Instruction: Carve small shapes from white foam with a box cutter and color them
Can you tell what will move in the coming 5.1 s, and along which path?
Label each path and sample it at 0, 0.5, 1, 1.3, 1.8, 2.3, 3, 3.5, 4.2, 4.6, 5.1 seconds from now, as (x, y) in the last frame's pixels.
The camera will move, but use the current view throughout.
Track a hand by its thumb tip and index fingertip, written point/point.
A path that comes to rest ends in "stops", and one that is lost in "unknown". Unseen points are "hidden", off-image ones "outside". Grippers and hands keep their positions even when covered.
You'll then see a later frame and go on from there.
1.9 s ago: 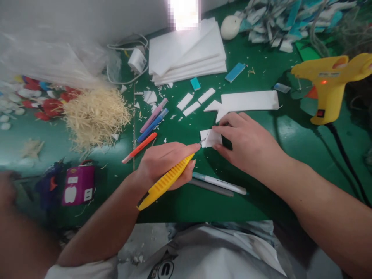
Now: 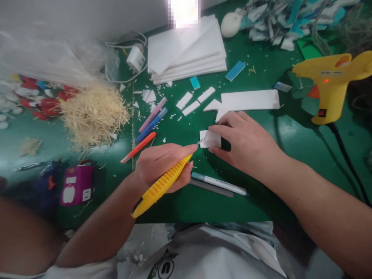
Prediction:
yellow box cutter: (164, 183) (158, 167) (174, 145) (174, 127) stops
small scored white foam piece: (210, 139) (203, 146) (211, 140) (203, 145) (205, 152) (203, 142) (204, 144) (201, 143) (204, 141) (203, 141) (204, 144)
left hand: (188, 161)/(205, 152) (183, 149)/(189, 130) (172, 135)/(185, 128) (189, 141)/(191, 138) (204, 147)/(193, 159) (196, 141)/(196, 135) (196, 151)/(206, 134) (194, 150)/(202, 130) (185, 143)/(188, 145) (179, 144)/(188, 145) (186, 143)/(190, 132)
right hand: (214, 145)/(210, 135) (211, 146)/(198, 129) (211, 140)/(206, 115) (208, 146)/(200, 122) (205, 147)/(195, 125) (205, 147)/(205, 136) (212, 146)/(207, 147) (206, 146)/(203, 140) (207, 147)/(201, 140) (204, 144)/(196, 130) (207, 143)/(199, 129)

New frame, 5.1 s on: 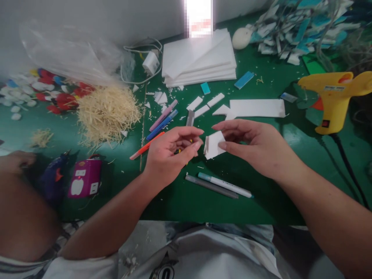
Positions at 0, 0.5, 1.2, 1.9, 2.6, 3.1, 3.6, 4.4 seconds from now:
yellow box cutter: (188, 130) (188, 130) (188, 139) (187, 130) (201, 146) (197, 152) (184, 126) (136, 97)
small scored white foam piece: (214, 145) (212, 147) (218, 141) (218, 140) (218, 139) (219, 139) (212, 137) (160, 100)
left hand: (198, 143)/(202, 133) (202, 145)/(204, 133) (187, 149)/(180, 132) (173, 138)/(184, 118) (185, 153)/(197, 144) (193, 157)/(195, 143) (186, 138)/(185, 127) (150, 100)/(145, 97)
right hand: (218, 144)/(210, 131) (217, 146)/(208, 133) (221, 144)/(217, 130) (222, 145)/(220, 132) (220, 145)/(222, 137) (222, 144)/(222, 137) (219, 143)/(217, 133) (250, 119)/(246, 100)

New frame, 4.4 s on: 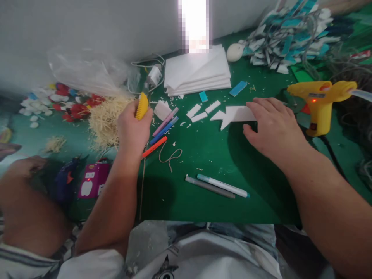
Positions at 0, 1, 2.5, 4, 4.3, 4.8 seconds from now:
yellow box cutter: (142, 106) (178, 133) (208, 143) (207, 150) (203, 155) (200, 160)
long white foam strip: (247, 113) (219, 144) (218, 141) stops
left hand: (154, 109)/(149, 106) (180, 138)/(179, 121) (198, 162)/(211, 147) (197, 170)/(210, 152) (193, 177)/(206, 158) (188, 183)/(205, 161)
right hand: (245, 123)/(240, 106) (222, 150)/(219, 136) (223, 147)/(223, 142) stops

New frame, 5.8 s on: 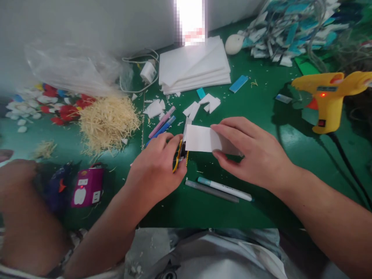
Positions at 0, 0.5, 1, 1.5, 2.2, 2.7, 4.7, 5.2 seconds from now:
yellow box cutter: (181, 151) (181, 154) (181, 154) (181, 154) (181, 154) (181, 154) (177, 136) (177, 135)
long white foam strip: (212, 140) (209, 150) (209, 151) (208, 156) (209, 157) (214, 154) (257, 114) (257, 114)
small white foam square: hidden hidden hidden hidden hidden (196, 155) (213, 143) (213, 143)
left hand: (180, 154)/(181, 137) (200, 143)/(198, 139) (209, 167)/(201, 136) (204, 165)/(202, 144) (202, 165)/(202, 146) (199, 162)/(203, 142) (176, 142)/(178, 125) (176, 143)/(175, 126)
right hand: (221, 148)/(208, 131) (213, 163)/(200, 138) (214, 164)/(196, 137) (213, 167)/(195, 143) (213, 167)/(193, 145) (220, 162)/(195, 145) unknown

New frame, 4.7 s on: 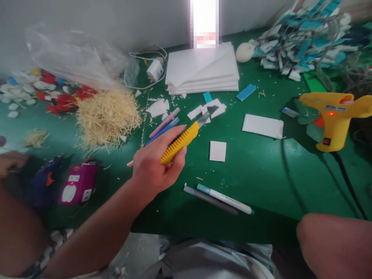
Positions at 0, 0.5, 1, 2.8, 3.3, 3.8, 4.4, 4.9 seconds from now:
yellow box cutter: (181, 141) (181, 139) (181, 140) (198, 165) (190, 171) (189, 169) (191, 174) (188, 179)
left hand: (180, 147)/(184, 129) (179, 148)/(181, 130) (177, 144)/(187, 135) (202, 169)/(208, 153) (212, 161)/(215, 153) (205, 157)/(211, 148) (208, 162)/(218, 156) (206, 167)/(216, 160)

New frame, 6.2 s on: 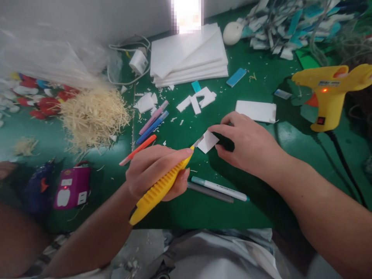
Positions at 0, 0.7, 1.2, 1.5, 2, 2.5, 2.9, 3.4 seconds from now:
yellow box cutter: (162, 186) (175, 181) (178, 180) (177, 184) (175, 189) (166, 198) (155, 196) (171, 180)
left hand: (180, 165)/(192, 156) (195, 167)/(206, 158) (195, 166)/(206, 158) (195, 167)/(207, 160) (194, 171)/(206, 167) (188, 175)/(204, 174) (176, 173)/(194, 167) (192, 165)/(202, 156)
right hand: (218, 143)/(209, 130) (214, 147)/(209, 137) (214, 146)/(210, 138) (214, 147)/(210, 139) (215, 144)/(211, 140) (214, 143)/(210, 139) (224, 143)/(206, 130) (220, 148)/(206, 116)

